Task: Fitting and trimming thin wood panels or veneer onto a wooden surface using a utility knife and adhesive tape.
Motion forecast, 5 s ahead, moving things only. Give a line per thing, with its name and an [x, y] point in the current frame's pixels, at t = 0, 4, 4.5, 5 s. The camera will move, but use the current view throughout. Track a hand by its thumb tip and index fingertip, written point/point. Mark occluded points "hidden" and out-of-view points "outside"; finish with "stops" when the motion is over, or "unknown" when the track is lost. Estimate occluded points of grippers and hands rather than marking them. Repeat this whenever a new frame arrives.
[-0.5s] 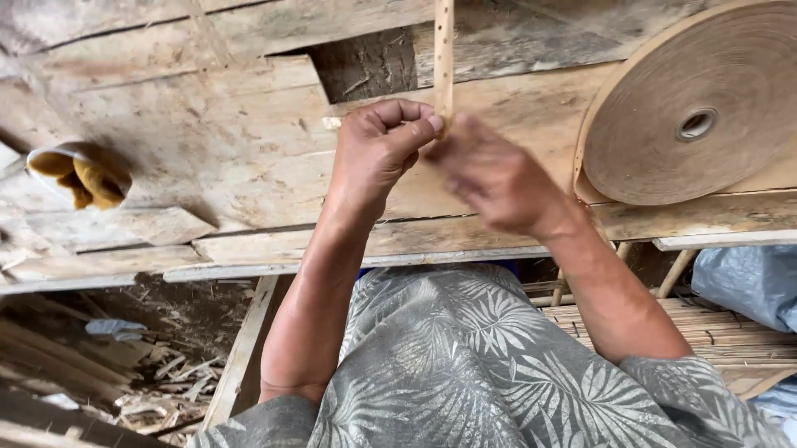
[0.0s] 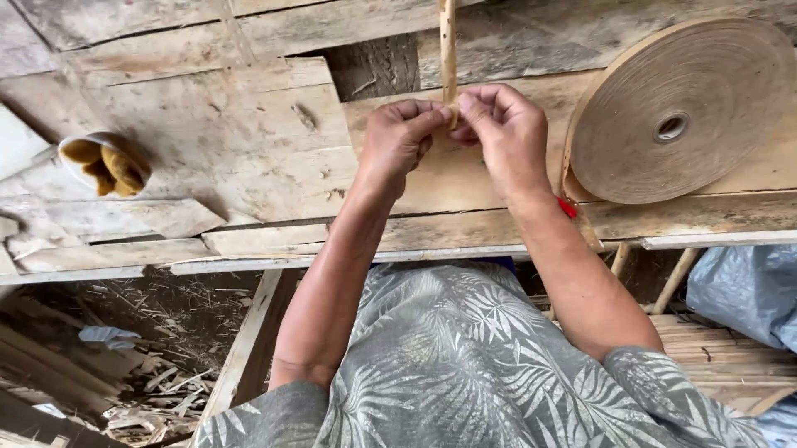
strip of perforated brown tape: [448, 56] outside stops
right hand: [461, 96]/[460, 93] [407, 153]/[457, 89] [405, 162]/[456, 107] [394, 67]/outside

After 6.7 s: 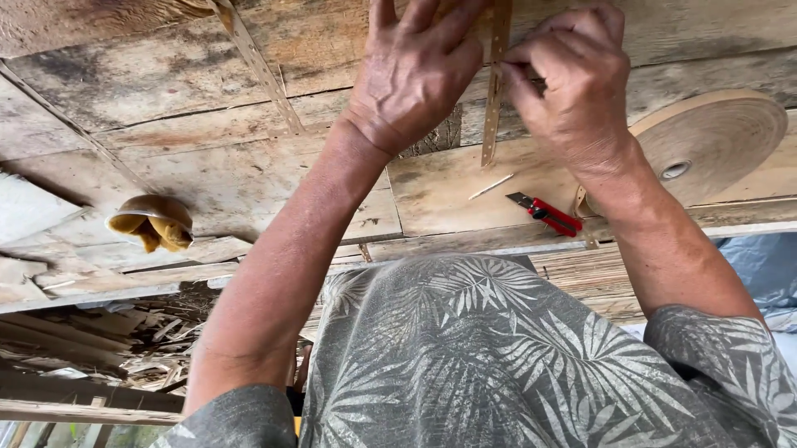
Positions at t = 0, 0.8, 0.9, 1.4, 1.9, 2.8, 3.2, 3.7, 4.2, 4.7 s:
red utility knife: [547, 214] [547, 214] [547, 214] [547, 214] [547, 214] [547, 214] [547, 214] [545, 199] [619, 82] [565, 58]
left hand: [459, 41]/[462, 53] [452, 39]/[466, 56] [435, 40]/[463, 62] [457, 47]/[463, 70] [479, 58]/[455, 58] [475, 87]/[467, 63] [482, 88]/[474, 92] [476, 77]/[481, 73] [480, 79]/[464, 69] [474, 78]/[464, 77]
right hand: [499, 63]/[517, 61] [520, 56]/[526, 63] [518, 56]/[526, 62] [524, 64]/[532, 71] [496, 62]/[518, 68] [506, 63]/[520, 68] [544, 150]/[548, 140] [544, 227]/[556, 211] [614, 113]/[615, 69] [588, 63]/[561, 42]

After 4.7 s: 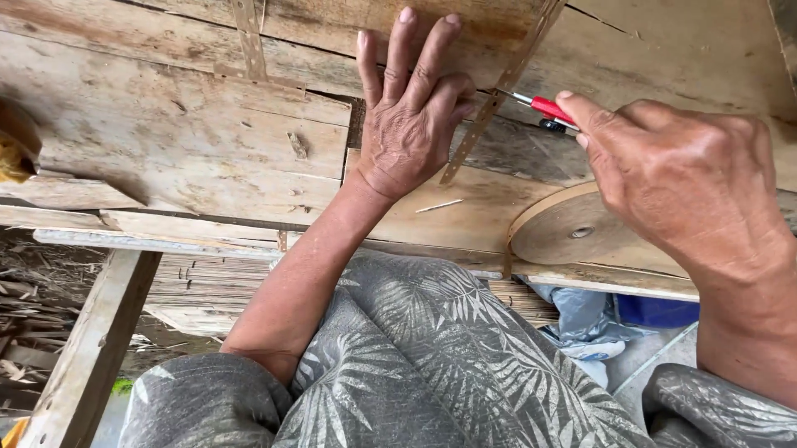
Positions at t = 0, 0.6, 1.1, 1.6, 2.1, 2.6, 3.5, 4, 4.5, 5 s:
red utility knife: [555, 112] [525, 116] [578, 101] [576, 108] [576, 109] [564, 102] [567, 135] [579, 125] [586, 100] [583, 110]
right hand: [585, 126]/[571, 97] [593, 141]/[540, 102] [590, 119]/[570, 77] [580, 128]/[568, 86] [581, 132]/[567, 87] [582, 110]/[572, 91] [579, 167]/[544, 115] [604, 150]/[576, 97] [607, 133]/[586, 68] [602, 127]/[579, 92]

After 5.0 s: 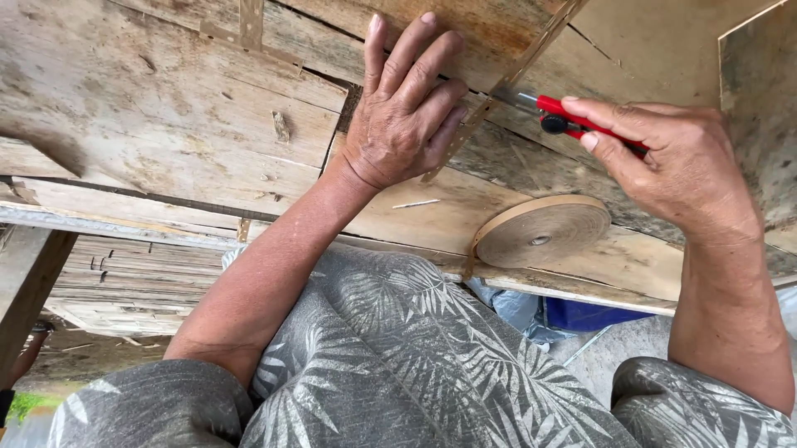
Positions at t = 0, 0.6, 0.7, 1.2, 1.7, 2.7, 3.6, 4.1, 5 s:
red utility knife: [568, 117] [590, 84] [611, 77] [552, 115] [542, 118] [533, 123] [583, 102] [552, 144] [522, 72]
left hand: [464, 101]/[458, 92] [464, 103]/[462, 91] [472, 110]/[470, 92] [464, 95]/[468, 99] [462, 96]/[467, 97] [465, 89]/[470, 92] [474, 102]/[460, 56] [482, 86]/[472, 90] [467, 87]/[468, 83]
right hand: [586, 135]/[569, 99] [600, 104]/[593, 61] [615, 99]/[618, 49] [594, 128]/[567, 107] [601, 133]/[555, 115] [569, 136]/[546, 121] [555, 122]/[570, 126] [536, 162]/[554, 137] [491, 89]/[520, 116]

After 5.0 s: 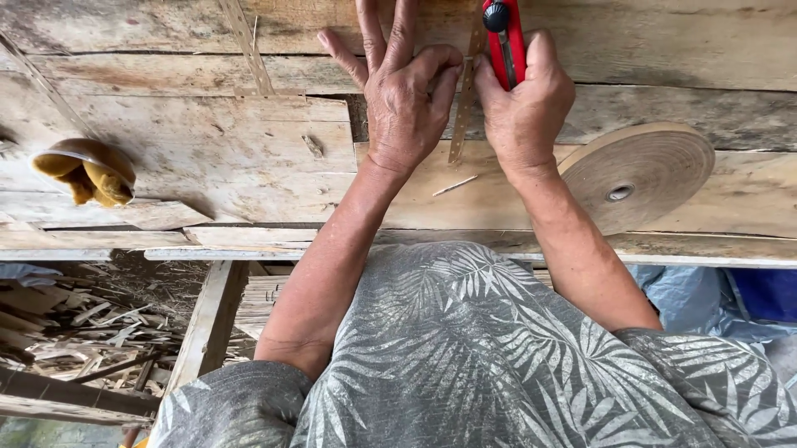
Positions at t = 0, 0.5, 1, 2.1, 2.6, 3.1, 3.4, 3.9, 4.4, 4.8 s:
red utility knife: [503, 31] [509, 41] [508, 45] hidden [502, 150] [524, 157] [525, 151] [533, 161] [517, 190] [520, 261]

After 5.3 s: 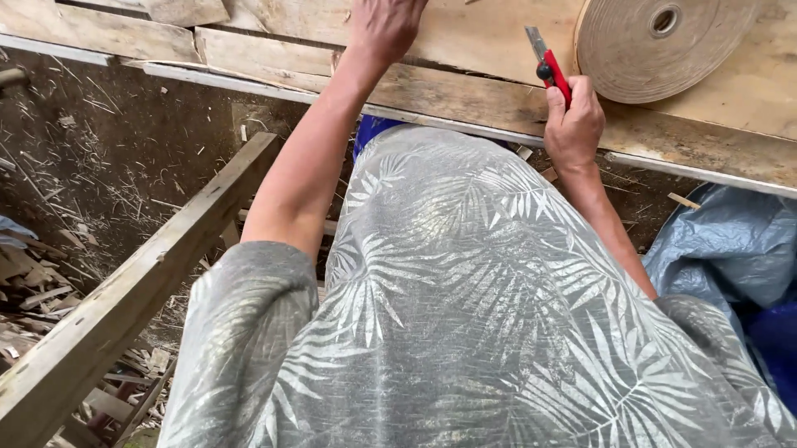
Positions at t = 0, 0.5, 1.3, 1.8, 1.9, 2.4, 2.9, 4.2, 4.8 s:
red utility knife: [550, 71] [537, 63] [536, 31] stops
right hand: [556, 86]/[564, 91] [536, 81]/[552, 88] [510, 17]/outside outside outside outside outside outside [343, 18]/[337, 22]

